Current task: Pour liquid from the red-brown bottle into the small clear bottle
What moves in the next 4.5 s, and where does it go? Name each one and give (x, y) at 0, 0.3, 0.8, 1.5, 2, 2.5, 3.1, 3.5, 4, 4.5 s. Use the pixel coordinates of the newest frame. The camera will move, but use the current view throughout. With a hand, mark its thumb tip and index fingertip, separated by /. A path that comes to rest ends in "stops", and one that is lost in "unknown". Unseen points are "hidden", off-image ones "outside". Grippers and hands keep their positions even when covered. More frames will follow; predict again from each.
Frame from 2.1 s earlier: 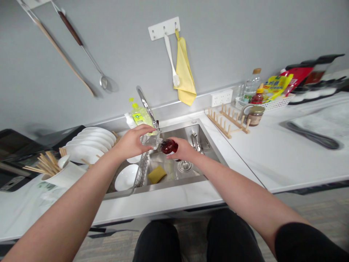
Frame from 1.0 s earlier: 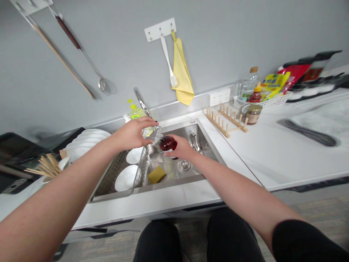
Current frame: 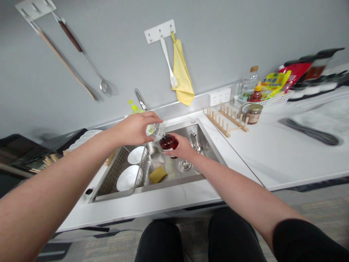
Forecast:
small clear bottle: (155, 130) (157, 129) (158, 129) (159, 128) (160, 128) (160, 128) (161, 128) (161, 128) (160, 128) (150, 137)
left hand: (156, 138)/(165, 123) (156, 137)/(167, 122) (155, 136)/(168, 122) (155, 135)/(168, 122) (156, 134)/(169, 121) (156, 133)/(169, 121) (156, 133)/(169, 122) (157, 133)/(170, 121) (157, 134)/(169, 121) (154, 144)/(154, 127)

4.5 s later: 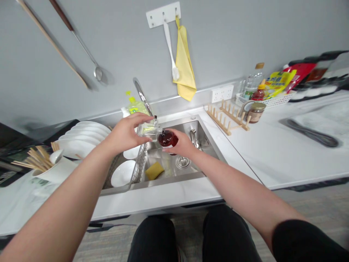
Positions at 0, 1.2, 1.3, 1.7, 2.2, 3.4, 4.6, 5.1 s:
red-brown bottle: (168, 140) (166, 144) (167, 151) (180, 195) (186, 193) (186, 187) stops
small clear bottle: (149, 131) (141, 142) (142, 143) (142, 147) (130, 176) outside outside outside
white spray pump cap: hidden hidden hidden hidden hidden hidden (12, 227) outside
left hand: (154, 138)/(154, 120) (143, 145)/(140, 137) (143, 146)/(140, 137) (144, 151)/(138, 139) (129, 183)/(127, 169) outside/(131, 241) (13, 238)/(15, 232) unknown
right hand: (162, 151)/(163, 131) (158, 156)/(164, 132) (160, 165)/(165, 138) (172, 212)/(176, 174) (176, 207)/(183, 172) outside/(151, 241) outside/(165, 245) outside

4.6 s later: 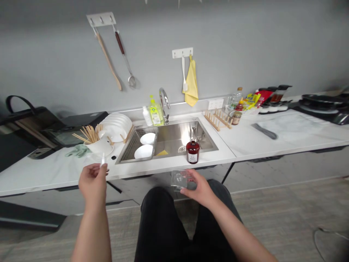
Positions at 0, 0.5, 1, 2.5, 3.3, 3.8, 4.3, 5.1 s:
small clear bottle: (180, 180) (188, 187) (193, 195) (189, 200) (192, 204) (172, 186) (109, 168) (103, 161)
white spray pump cap: (103, 160) (164, 180) (184, 189) (181, 195) (179, 198) (168, 176) (108, 164) hidden
left hand: (106, 164)/(101, 165) (169, 181)/(168, 177) (184, 192)/(192, 191) (178, 200)/(192, 190) (184, 206)/(188, 198) (167, 187)/(160, 164) (116, 167)/(105, 165) (111, 161)/(100, 156)
right hand: (181, 191)/(183, 173) (188, 194)/(192, 173) (185, 202)/(189, 178) (185, 207)/(186, 183) (190, 213)/(186, 186) (177, 187)/(175, 172) (168, 181)/(166, 170) (190, 178)/(188, 174)

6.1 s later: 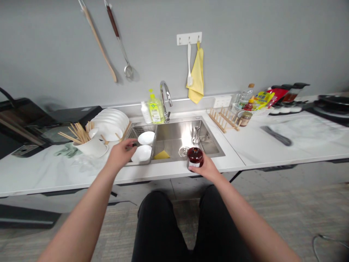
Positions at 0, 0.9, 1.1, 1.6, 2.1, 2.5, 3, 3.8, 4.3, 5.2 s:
red-brown bottle: (195, 159) (190, 159) (190, 159) (191, 158) (190, 159) (187, 158) (127, 162) (89, 169) stops
black bottle cap: (134, 145) (189, 153) (191, 153) (189, 152) (190, 152) (187, 151) (124, 154) (81, 161) stops
left hand: (136, 147)/(136, 143) (192, 152)/(190, 151) (191, 152)/(192, 149) (190, 152)/(185, 144) (192, 153)/(188, 145) (194, 165)/(184, 147) (137, 163)/(122, 156) (101, 168)/(77, 166) (107, 169)/(86, 166) (145, 160)/(142, 167)
right hand: (188, 168)/(192, 151) (184, 169)/(185, 154) (184, 170)/(185, 153) (184, 170)/(185, 152) (184, 170)/(185, 152) (183, 169)/(184, 152) (192, 158)/(193, 154) (194, 158)/(195, 154) (195, 158)/(195, 155) (196, 156)/(201, 160)

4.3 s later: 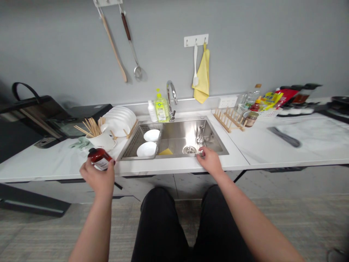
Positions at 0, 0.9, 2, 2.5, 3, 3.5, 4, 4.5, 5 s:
red-brown bottle: (100, 159) (100, 158) (99, 157) (112, 157) (175, 156) (190, 155) (196, 155) (228, 153) (232, 154)
black bottle cap: (93, 151) (92, 151) (92, 151) (105, 148) (176, 147) (190, 146) (197, 146) (232, 143) (237, 144)
left hand: (115, 160)/(98, 155) (150, 154)/(147, 161) (112, 156)/(93, 159) (123, 158)/(109, 159) (180, 163)/(172, 152) (192, 164)/(187, 149) (180, 157)/(180, 149) (175, 155)/(174, 151) (173, 154)/(173, 150)
right hand: (199, 155)/(199, 151) (200, 152)/(204, 157) (201, 152)/(206, 156) (202, 152)/(206, 157) (203, 152)/(208, 158) (198, 162)/(194, 148) (192, 166)/(196, 147) (221, 162)/(227, 151) (224, 165)/(226, 161)

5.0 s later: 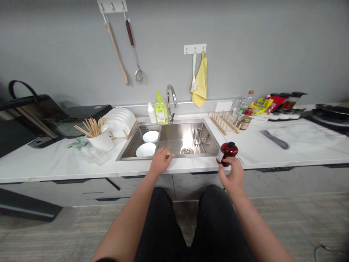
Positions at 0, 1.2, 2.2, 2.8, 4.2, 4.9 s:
small clear bottle: (97, 156) hidden (128, 146) (186, 153) (186, 158) (186, 159)
white spray pump cap: hidden hidden (125, 141) (184, 149) (183, 152) hidden
right hand: (220, 164)/(222, 160) (188, 151)/(188, 148) (188, 153)/(188, 147) (186, 161)/(186, 149) (185, 166)/(185, 156) (185, 166)/(185, 155)

